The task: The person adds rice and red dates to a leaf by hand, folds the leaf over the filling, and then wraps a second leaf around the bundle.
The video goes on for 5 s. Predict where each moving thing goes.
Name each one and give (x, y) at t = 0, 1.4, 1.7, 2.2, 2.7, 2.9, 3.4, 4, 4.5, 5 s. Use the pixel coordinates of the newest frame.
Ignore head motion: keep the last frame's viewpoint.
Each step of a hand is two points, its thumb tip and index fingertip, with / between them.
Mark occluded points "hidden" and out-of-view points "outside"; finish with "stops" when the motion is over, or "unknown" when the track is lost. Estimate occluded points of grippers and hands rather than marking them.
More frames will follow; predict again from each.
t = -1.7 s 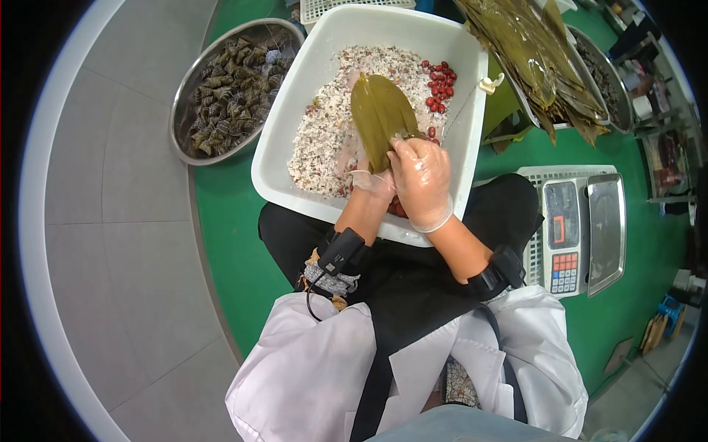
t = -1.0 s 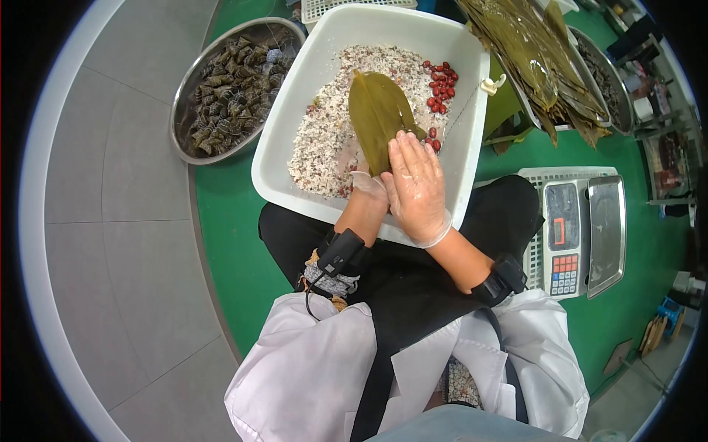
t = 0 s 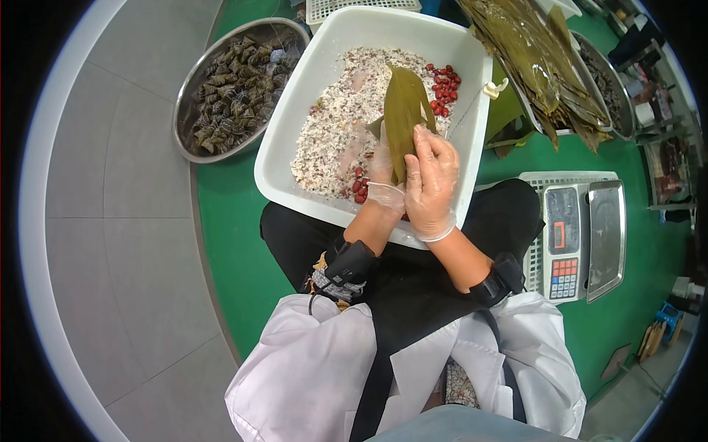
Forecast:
folded bamboo leaf rice bundle: (405, 119) (410, 116) (407, 118) (414, 123) (418, 125) (415, 125) (416, 125) (421, 127) stops
left hand: (382, 130)/(405, 120) (392, 126)/(419, 118) (370, 122)/(411, 107) (383, 126)/(415, 111) (390, 125)/(419, 112) (384, 125)/(421, 117) (386, 126)/(422, 116) (389, 124)/(424, 118) (390, 125)/(426, 120) (392, 127)/(432, 123)
right hand: (407, 157)/(417, 131) (414, 177)/(429, 138) (417, 178)/(419, 155) (433, 158)/(441, 142) (434, 159)/(434, 147) (438, 156)/(438, 144) (443, 156)/(448, 146) (441, 162)/(449, 157) (447, 164)/(446, 161) (447, 167)/(448, 159)

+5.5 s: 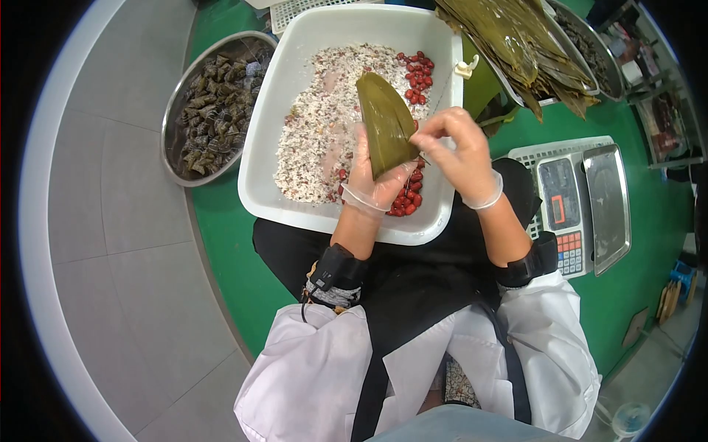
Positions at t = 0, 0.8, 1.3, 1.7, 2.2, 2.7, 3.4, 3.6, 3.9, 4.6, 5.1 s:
folded bamboo leaf rice bundle: (387, 124) (396, 125) (399, 125) (400, 125) (396, 125) (392, 121) (390, 120) (390, 120) (390, 121) (402, 126) (411, 126)
left hand: (352, 126)/(392, 113) (361, 127)/(397, 116) (366, 129)/(400, 117) (365, 127)/(401, 115) (366, 127)/(398, 116) (357, 128)/(391, 112) (363, 127)/(392, 108) (363, 127)/(395, 109) (365, 130)/(401, 117) (396, 134)/(408, 122) (405, 130)/(409, 119)
right hand: (420, 146)/(426, 132) (414, 153)/(412, 148) (416, 149)/(422, 155) (418, 145)/(417, 145) (411, 145)/(417, 140) (417, 154)/(418, 144) (412, 176)/(408, 147) (405, 180)/(407, 145) (400, 183)/(410, 140) (409, 163)/(423, 131) (413, 151)/(414, 134)

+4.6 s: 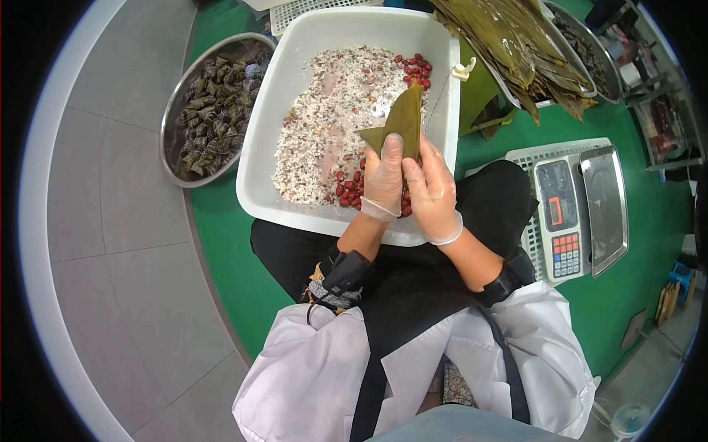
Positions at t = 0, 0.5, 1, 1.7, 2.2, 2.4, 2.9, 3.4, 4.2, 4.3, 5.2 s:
folded bamboo leaf rice bundle: (399, 128) (408, 128) (407, 138) (387, 128) (428, 130) (427, 135) (424, 138) (421, 135) (401, 137) stops
left hand: (393, 136)/(405, 124) (402, 131)/(407, 121) (395, 126)/(418, 134) (368, 120)/(392, 118) (419, 125)/(429, 122) (429, 138)/(426, 129) (428, 140)/(424, 137) (440, 153)/(432, 141) (390, 125)/(408, 136) (381, 126)/(403, 135) (381, 127)/(402, 136)
right hand: (406, 164)/(420, 133) (410, 153)/(411, 136) (410, 134)/(417, 138) (442, 154)/(445, 156) (432, 139)/(431, 127) (432, 134)/(429, 130) (435, 129)/(440, 135) (432, 123)/(440, 135) (497, 81)/(496, 78) (523, 73)/(524, 64) (521, 65)/(521, 64)

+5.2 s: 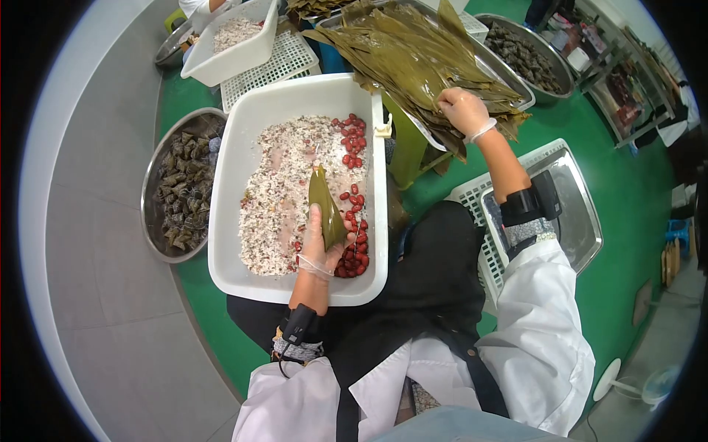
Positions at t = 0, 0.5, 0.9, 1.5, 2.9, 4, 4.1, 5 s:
folded bamboo leaf rice bundle: (326, 210) (327, 209) (327, 209) (322, 211) hidden hidden hidden (305, 213)
long green bamboo leaf: (404, 69) (401, 64) (401, 59) (392, 80) (314, 257) (313, 263) (322, 266) (374, 233)
left hand: (310, 206)/(332, 209) (311, 204)/(335, 209) (311, 205)/(334, 209) (304, 205)/(329, 208) (294, 212)/(312, 212) (294, 212)/(312, 205) (295, 212)/(316, 203) (287, 208)/(307, 201)
right hand: (441, 104)/(441, 102) (441, 112)/(437, 103) (442, 100)/(440, 98) (454, 111)/(445, 111) (388, 258)/(381, 221) (356, 236)/(333, 235) (351, 244)/(331, 247) (376, 213)/(368, 196)

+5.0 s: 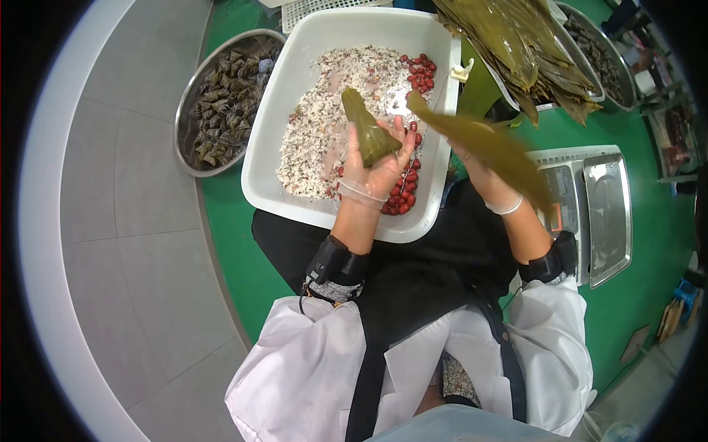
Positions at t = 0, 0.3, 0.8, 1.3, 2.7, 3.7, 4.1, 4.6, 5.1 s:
folded bamboo leaf rice bundle: (368, 133) (370, 133) (366, 131) (373, 130) (364, 128) (379, 132) (386, 133) (388, 135) (380, 132)
long green bamboo leaf: (487, 146) (465, 191) (441, 203) (448, 201) (443, 190) (411, 198) (423, 200) (418, 199) (430, 180)
left hand: (349, 123)/(374, 120) (350, 123)/(375, 119) (346, 123)/(368, 115) (360, 121)/(379, 112) (345, 123)/(369, 115) (357, 126)/(388, 123) (364, 127)/(399, 128) (364, 127)/(401, 132) (359, 127)/(389, 126)
right hand: (451, 146)/(448, 126) (450, 154)/(448, 133) (443, 181)/(433, 166) (444, 187)/(438, 166) (449, 181)/(436, 145) (445, 173)/(418, 151) (433, 165)/(447, 130) (435, 157)/(422, 140) (438, 157)/(439, 143)

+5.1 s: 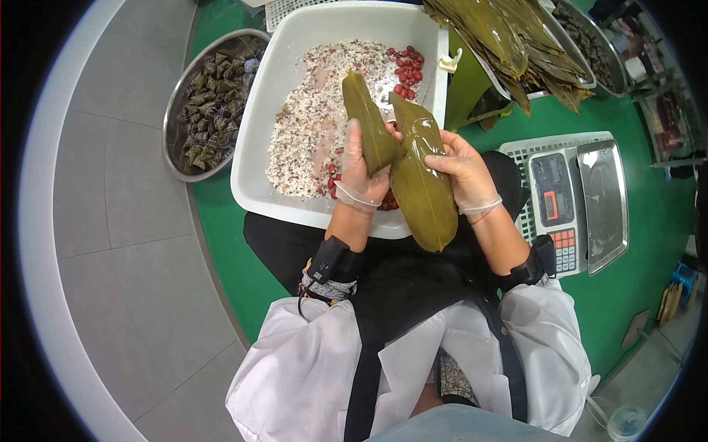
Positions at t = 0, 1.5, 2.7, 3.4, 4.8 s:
folded bamboo leaf rice bundle: (370, 127) (382, 132) (389, 140) (377, 133) (378, 132)
long green bamboo leaf: (423, 173) (438, 206) (429, 184) (448, 150) (442, 193)
left hand: (348, 122)/(378, 121) (365, 125)/(384, 126) (376, 131)/(394, 131) (357, 124)/(384, 130) (357, 122)/(387, 125)
right hand: (430, 150)/(430, 135) (453, 193)/(434, 184) (443, 192)/(432, 184) (447, 150)/(440, 133) (440, 169)/(434, 158)

